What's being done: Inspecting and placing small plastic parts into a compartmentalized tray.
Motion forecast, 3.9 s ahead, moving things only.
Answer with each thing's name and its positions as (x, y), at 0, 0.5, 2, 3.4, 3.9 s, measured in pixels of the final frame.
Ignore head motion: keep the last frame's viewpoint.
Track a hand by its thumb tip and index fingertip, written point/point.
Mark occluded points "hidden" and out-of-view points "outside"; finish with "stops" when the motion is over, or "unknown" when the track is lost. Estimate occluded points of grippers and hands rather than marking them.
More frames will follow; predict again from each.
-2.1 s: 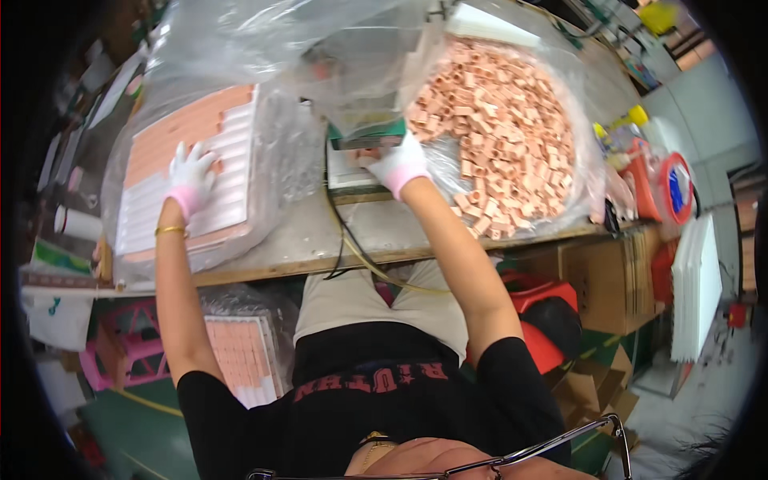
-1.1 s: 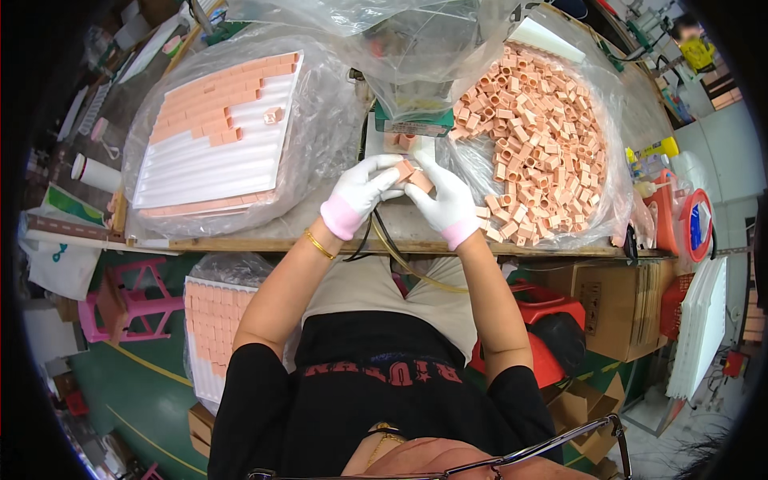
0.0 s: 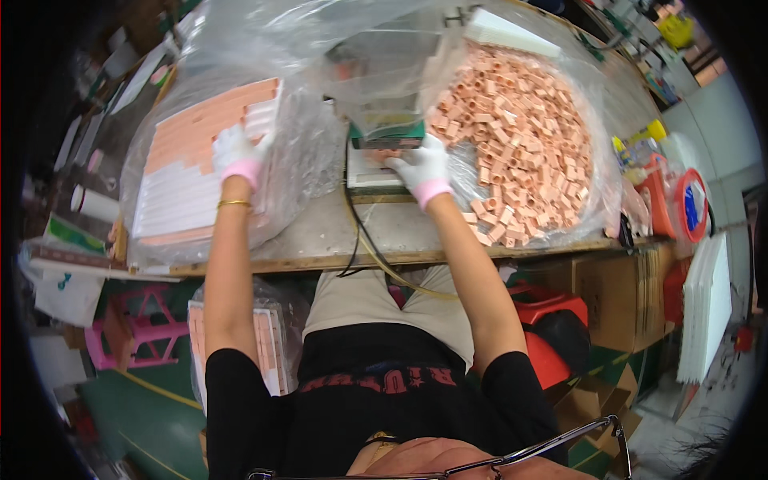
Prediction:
peach plastic tube part: (254, 139) (327, 159) hidden hidden hidden
bunch of peach plastic parts: hidden hidden (334, 133) (281, 258) (233, 326)
peach plastic block: hidden hidden hidden (380, 212) (400, 144)
left hand: (270, 134)/(244, 132) (332, 165)/(326, 149) (360, 162)/(338, 134) (353, 225)/(351, 200) (258, 314)/(248, 301)
right hand: (392, 161)/(401, 146) (474, 176)/(489, 172) (394, 172)/(401, 153) (381, 220)/(379, 211) (403, 159)/(404, 147)

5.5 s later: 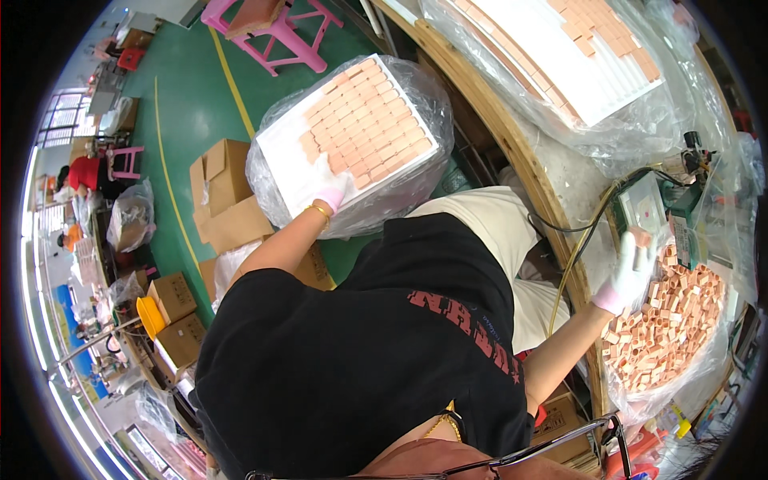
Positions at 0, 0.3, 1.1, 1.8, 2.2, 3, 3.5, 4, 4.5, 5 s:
peach plastic block: (642, 238) (483, 206) (338, 180) hidden hidden hidden hidden hidden hidden hidden
peach plastic tube part: hidden hidden hidden hidden hidden outside (623, 229) (624, 235) hidden hidden
peach plastic square sleeve: hidden hidden hidden hidden hidden (657, 285) (639, 245) (625, 243) hidden hidden
peach plastic tube part: hidden hidden hidden hidden hidden hidden hidden hidden (544, 16) (623, 185)
left hand: (346, 171)/(325, 154) (441, 190)/(455, 190) (334, 177)/(336, 179) (332, 189)/(333, 190) (451, 98)/(449, 80) outside (626, 215)/(627, 225) (625, 224)/(625, 234) (551, 28)/(535, 12) (630, 171)/(631, 170)
right hand: (622, 240)/(631, 231) (476, 220)/(487, 195) (514, 202)/(525, 177) (524, 212)/(538, 186) (548, 236)/(567, 214) (647, 292)/(648, 287) (640, 255)/(650, 242) (610, 237)/(627, 229) (643, 243)/(646, 246) (652, 269)/(657, 263)

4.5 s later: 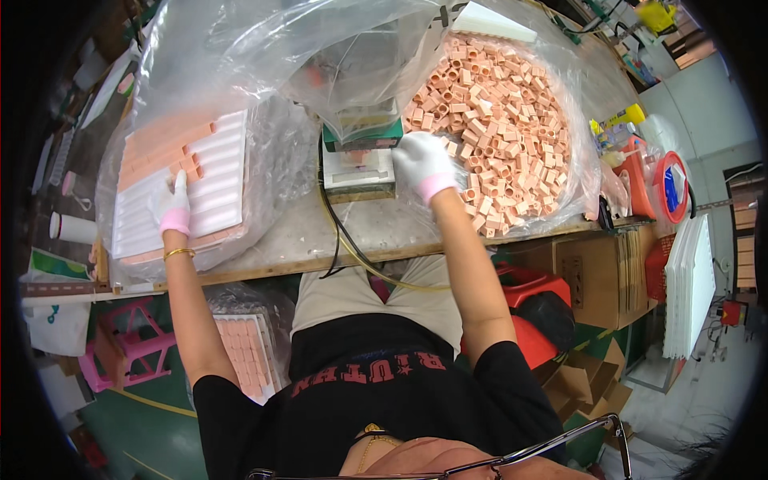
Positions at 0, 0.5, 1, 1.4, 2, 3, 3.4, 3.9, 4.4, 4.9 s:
peach plastic tube part: (175, 174) (308, 186) (374, 198) hidden hidden hidden hidden hidden hidden hidden
peach plastic square sleeve: hidden (417, 149) (384, 191) (363, 152) (363, 156) hidden hidden hidden hidden hidden
peach plastic tube part: hidden hidden hidden (184, 163) (302, 175) hidden hidden hidden hidden hidden
peach plastic square sleeve: hidden hidden hidden hidden (416, 148) (387, 150) (359, 154) (359, 154) (359, 154) hidden
peach plastic tube part: hidden hidden hidden hidden hidden hidden (168, 166) (361, 190) hidden hidden
peach plastic square sleeve: hidden hidden hidden hidden hidden hidden hidden (378, 182) (375, 165) (361, 152)
left hand: (185, 176)/(172, 179) (294, 179)/(300, 169) (352, 188)/(374, 184) (188, 160)/(178, 164) (293, 167)/(293, 158) (209, 168)/(194, 157) (177, 160)/(162, 165) (343, 181)/(360, 181) (339, 177)/(343, 172) (188, 154)/(180, 147)
right hand: (394, 154)/(400, 150) (416, 158)/(416, 146) (375, 203)/(379, 177) (360, 158)/(367, 143) (408, 163)/(415, 134) (375, 158)/(383, 147) (434, 161)/(431, 152) (375, 193)/(374, 164) (369, 178)/(379, 165) (425, 150)/(434, 138)

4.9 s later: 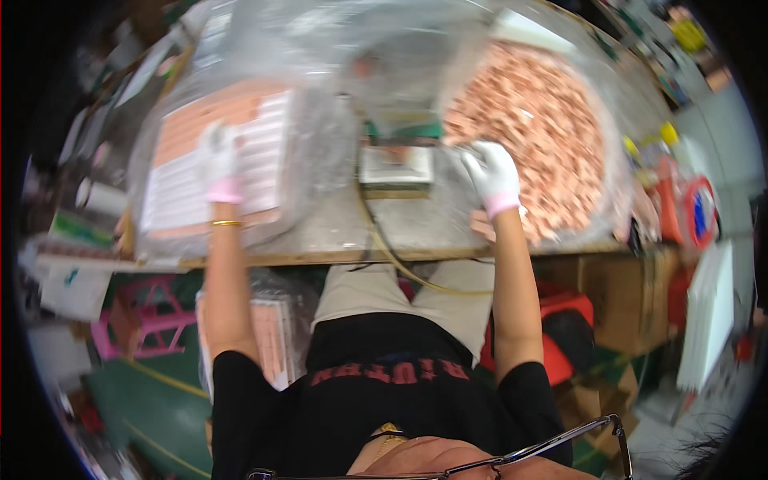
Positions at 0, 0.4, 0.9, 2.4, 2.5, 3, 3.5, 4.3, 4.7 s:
peach plastic tube part: (233, 142) (233, 141) (330, 173) hidden hidden hidden hidden hidden hidden
peach plastic square sleeve: hidden hidden (443, 169) (405, 153) (405, 153) (414, 152) hidden hidden hidden
bunch of peach plastic parts: hidden hidden hidden (381, 150) (381, 150) (385, 149) (392, 152) (399, 174) (399, 177)
left hand: (230, 137)/(222, 130) (229, 135)/(225, 145) (322, 169)/(327, 156) (391, 166)/(355, 124) (391, 166)/(356, 123) (389, 163)/(363, 130) (395, 160)/(380, 132) (408, 182)/(407, 161) (412, 187)/(411, 166)
right hand: (464, 156)/(474, 144) (506, 159)/(510, 159) (454, 175)/(450, 158) (420, 169)/(427, 158) (420, 169)/(427, 158) (411, 163)/(425, 156) (402, 166)/(406, 150) (424, 181)/(421, 164) (425, 182)/(430, 164)

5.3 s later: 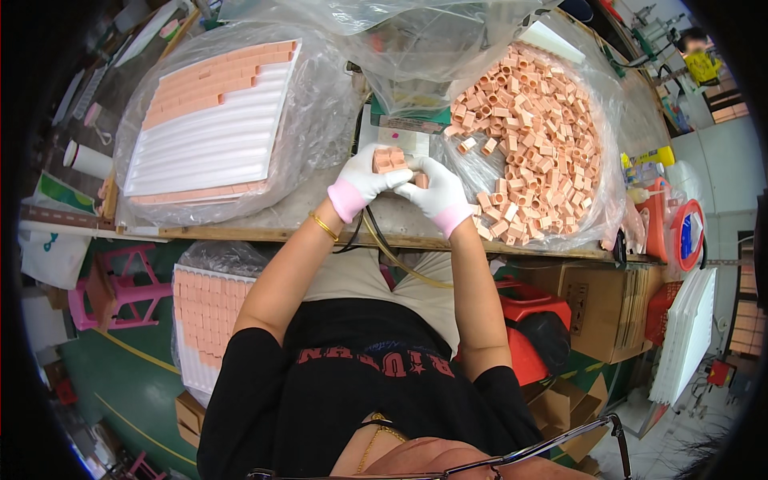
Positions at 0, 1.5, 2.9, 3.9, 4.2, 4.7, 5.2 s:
bunch of peach plastic parts: (389, 160) (357, 168) (318, 232) (211, 369) (207, 375) (207, 375) (210, 365)
peach plastic block: (421, 180) (416, 138) (442, 196) (423, 192) (423, 193) (272, 301) (217, 368)
left hand: (405, 171)/(397, 153) (369, 173)/(366, 153) (327, 240)/(328, 208) (235, 374)/(211, 366) (231, 375)/(209, 378) (278, 313)/(285, 296) (236, 366)/(222, 363)
right hand: (394, 187)/(407, 168) (397, 143)/(408, 129) (434, 170)/(418, 175) (423, 159)/(404, 168) (421, 168)/(404, 166) (273, 305)/(258, 291) (292, 266)/(283, 247)

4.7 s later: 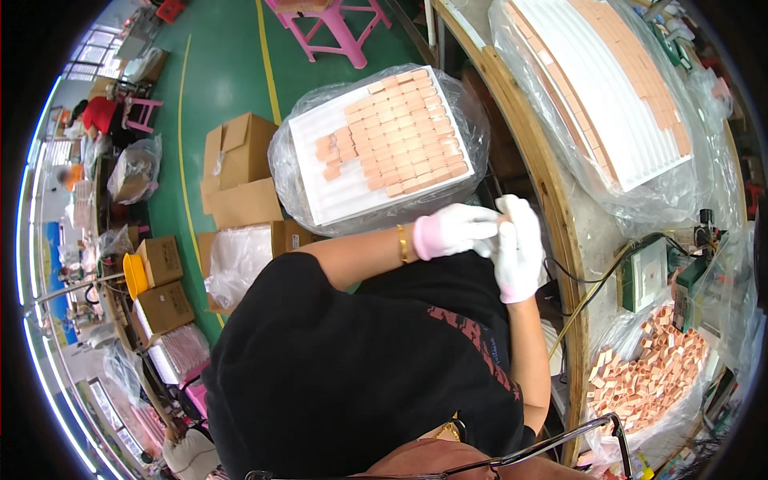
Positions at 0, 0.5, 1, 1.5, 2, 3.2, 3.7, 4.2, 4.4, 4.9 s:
bunch of peach plastic parts: (335, 149) (342, 145) (340, 150) (350, 142) hidden hidden hidden hidden hidden hidden
peach plastic block: (503, 221) (336, 153) hidden hidden hidden hidden hidden hidden hidden hidden
peach plastic square sleeve: hidden hidden hidden hidden hidden (635, 309) (647, 282) (643, 275) (643, 275) hidden
peach plastic tube part: hidden hidden hidden hidden hidden hidden hidden (666, 127) (658, 228) (633, 299)
left hand: (492, 231)/(506, 229) (350, 173)/(345, 156) (325, 147)/(315, 136) (330, 120)/(321, 113) (613, 79)/(622, 79) (617, 299)/(629, 290) (649, 114)/(658, 113) (661, 137)/(671, 131) (655, 240)/(666, 223) (624, 303)/(645, 293)
right hand: (505, 227)/(510, 203) (540, 229)/(547, 209) (549, 229)/(553, 211) (551, 238)/(555, 224) (607, 326)/(616, 318) (628, 307)/(645, 302) (645, 269)/(655, 273) (633, 325)/(640, 323) (638, 321)/(649, 316) (626, 305)/(645, 299)

